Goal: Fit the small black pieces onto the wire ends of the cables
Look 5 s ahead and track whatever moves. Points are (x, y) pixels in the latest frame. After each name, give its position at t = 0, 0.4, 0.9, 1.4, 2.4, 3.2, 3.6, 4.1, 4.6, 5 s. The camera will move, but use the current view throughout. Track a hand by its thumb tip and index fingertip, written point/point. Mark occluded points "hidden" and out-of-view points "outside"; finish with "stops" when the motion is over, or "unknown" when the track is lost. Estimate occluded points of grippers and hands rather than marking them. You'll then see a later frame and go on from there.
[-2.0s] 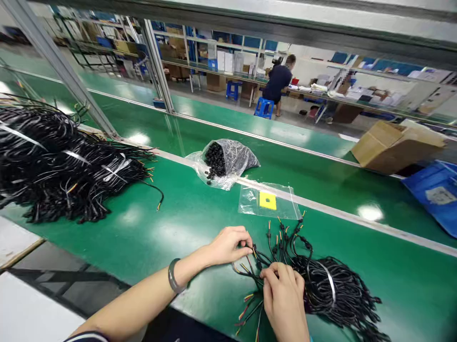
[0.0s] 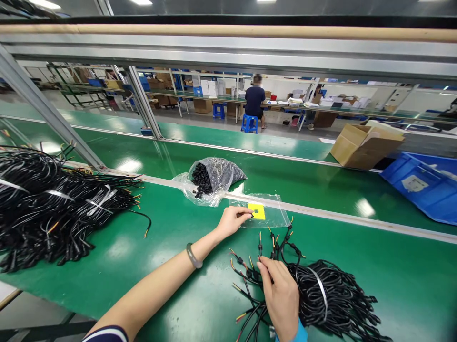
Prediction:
small black grommet: (252, 215) (247, 244) (246, 247) (246, 250) (248, 261) (251, 268) (252, 271) (253, 269) (252, 273) (252, 269)
left hand: (251, 216)/(254, 214) (248, 242)/(249, 244) (247, 247)/(248, 246) (247, 249)/(247, 248) (247, 264)/(250, 259) (250, 272)/(251, 273) (254, 277)/(251, 277) (251, 274)/(247, 276) (253, 278)/(251, 283) (252, 276)/(253, 256)
right hand: (263, 266)/(258, 260) (260, 263)/(257, 262) (259, 263)/(255, 264) (260, 264)/(254, 255) (258, 269)/(256, 271) (259, 271)/(254, 276) (259, 272)/(254, 278) (260, 273)/(255, 275) (258, 275)/(254, 283) (257, 274)/(254, 270)

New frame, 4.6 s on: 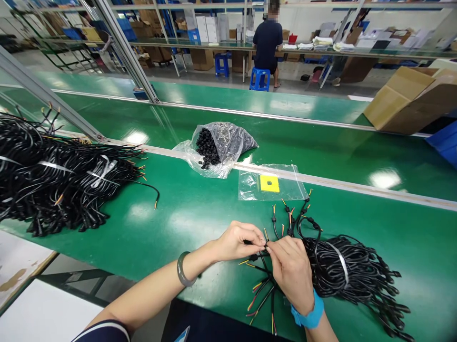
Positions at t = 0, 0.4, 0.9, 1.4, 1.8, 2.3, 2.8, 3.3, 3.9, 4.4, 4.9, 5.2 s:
tied bundle of black cables: (333, 267) (333, 266) (333, 266) (333, 265) (333, 266) (330, 264) (322, 258) (330, 265) (331, 265) stops
small black grommet: (265, 245) (264, 241) (264, 241) (251, 233) hidden hidden hidden hidden hidden hidden hidden hidden
small black grommet: hidden hidden hidden hidden hidden hidden (205, 167) (215, 162) (264, 183) (256, 212) (255, 222) (255, 223)
left hand: (265, 250)/(264, 253) (265, 247)/(265, 229) (264, 248)/(265, 233) (254, 216)/(250, 200) (248, 209)/(244, 196) (240, 199)/(237, 189) (203, 172)/(206, 166) (217, 166)/(219, 162) (261, 186)/(263, 192) (258, 211)/(258, 211) (258, 221)/(259, 221) (258, 224)/(258, 222)
right hand: (270, 246)/(266, 252) (270, 246)/(266, 241) (271, 246)/(266, 245) (281, 241)/(277, 239) (280, 253)/(272, 252) (264, 235)/(264, 241) (257, 237)/(260, 242) (262, 237)/(258, 236) (262, 237)/(257, 236) (269, 236)/(266, 234) stops

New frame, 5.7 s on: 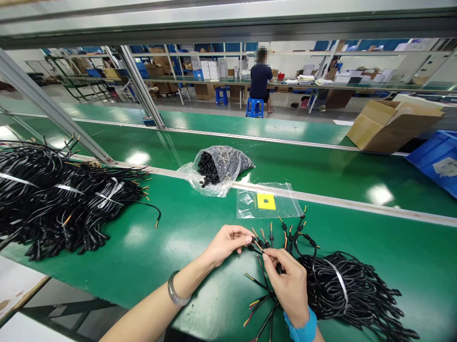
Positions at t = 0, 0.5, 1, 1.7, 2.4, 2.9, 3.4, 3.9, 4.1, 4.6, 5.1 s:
tied bundle of black cables: (332, 284) (331, 284) (330, 282) (330, 284) (331, 283) (325, 274) (326, 272) (329, 278) stops
small black grommet: (253, 239) (257, 246) (258, 256) (260, 258) (261, 261) (259, 263) (261, 263) (261, 260) (261, 261) (262, 257) (256, 253)
left hand: (255, 239)/(255, 238) (257, 250)/(257, 243) (253, 258)/(259, 256) (257, 258)/(261, 257) (261, 261)/(264, 260) (259, 263)/(263, 264) (260, 264)/(264, 263) (261, 264)/(262, 260) (261, 265)/(264, 260) (261, 265)/(263, 250) (246, 232)/(242, 220)
right hand: (266, 256)/(263, 257) (263, 259)/(262, 255) (265, 260)/(258, 263) (269, 263)/(262, 262) (269, 265)/(262, 267) (267, 265)/(261, 271) (265, 264)/(260, 266) (268, 265)/(262, 262) (268, 265)/(261, 263) (268, 264)/(262, 260) (271, 258)/(272, 258)

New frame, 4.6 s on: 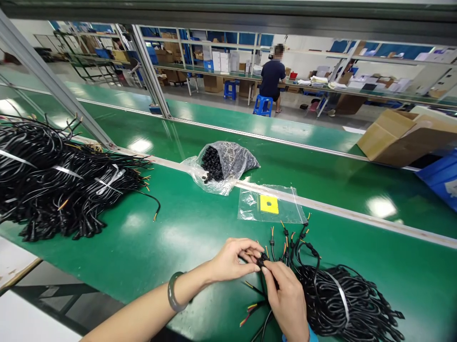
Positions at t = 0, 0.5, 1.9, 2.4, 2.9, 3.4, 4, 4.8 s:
small black grommet: hidden hidden (207, 178) (241, 191) (264, 204) (258, 234) (253, 245) (255, 256)
left hand: (260, 271)/(263, 255) (247, 235)/(244, 222) (208, 184)/(210, 178) (239, 194)/(244, 193) (262, 206)/(262, 211) (260, 234)/(259, 232) (256, 247)/(255, 243) (256, 261)/(257, 252)
right hand: (267, 270)/(261, 265) (271, 265)/(271, 264) unknown

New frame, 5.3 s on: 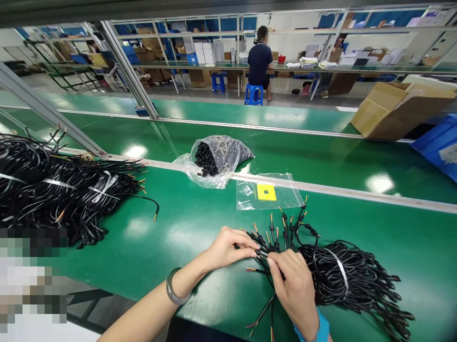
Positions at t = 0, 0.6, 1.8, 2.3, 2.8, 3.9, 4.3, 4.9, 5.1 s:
tied bundle of black cables: (333, 272) (332, 270) (333, 270) (332, 271) (332, 272) (332, 276) (330, 272) (325, 263) (327, 267)
small black grommet: hidden hidden hidden hidden hidden hidden hidden (203, 173) (213, 172)
left hand: (258, 255)/(261, 249) (259, 258)/(267, 254) (264, 258)/(268, 255) (266, 259)/(268, 258) (266, 257)/(268, 253) (242, 219)/(235, 204) (234, 211)/(229, 199) (203, 177)/(206, 173) (214, 175)/(216, 171)
right hand: (272, 260)/(267, 262) (272, 261)/(267, 264) (271, 260)/(265, 260) (271, 260)/(267, 263) (271, 261)/(266, 258) (275, 253)/(275, 252) (266, 261)/(271, 266) (269, 261)/(269, 263) (268, 260)/(268, 263)

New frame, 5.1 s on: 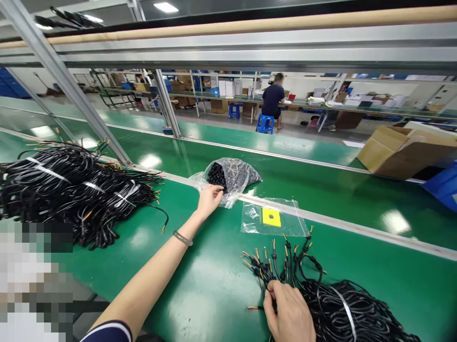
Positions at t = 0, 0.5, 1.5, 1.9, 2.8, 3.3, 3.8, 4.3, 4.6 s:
small black grommet: (223, 191) (264, 213) (265, 219) (262, 233) (260, 269) (259, 278) (264, 287) (266, 291) (268, 287)
left hand: (224, 194)/(226, 189) (264, 214)/(267, 213) (262, 219)/(267, 222) (259, 232)/(262, 231) (258, 264)/(265, 265) (261, 283)/(261, 273) (264, 289)/(267, 289) (265, 292)/(270, 293) (267, 290)/(270, 286)
right hand: (270, 290)/(270, 294) (271, 289)/(269, 297) (271, 289)/(268, 298) (272, 289)/(269, 293) (273, 287)/(267, 284) (270, 292)/(268, 294) (274, 291)/(268, 296) (274, 293)/(268, 298) (273, 294)/(268, 293)

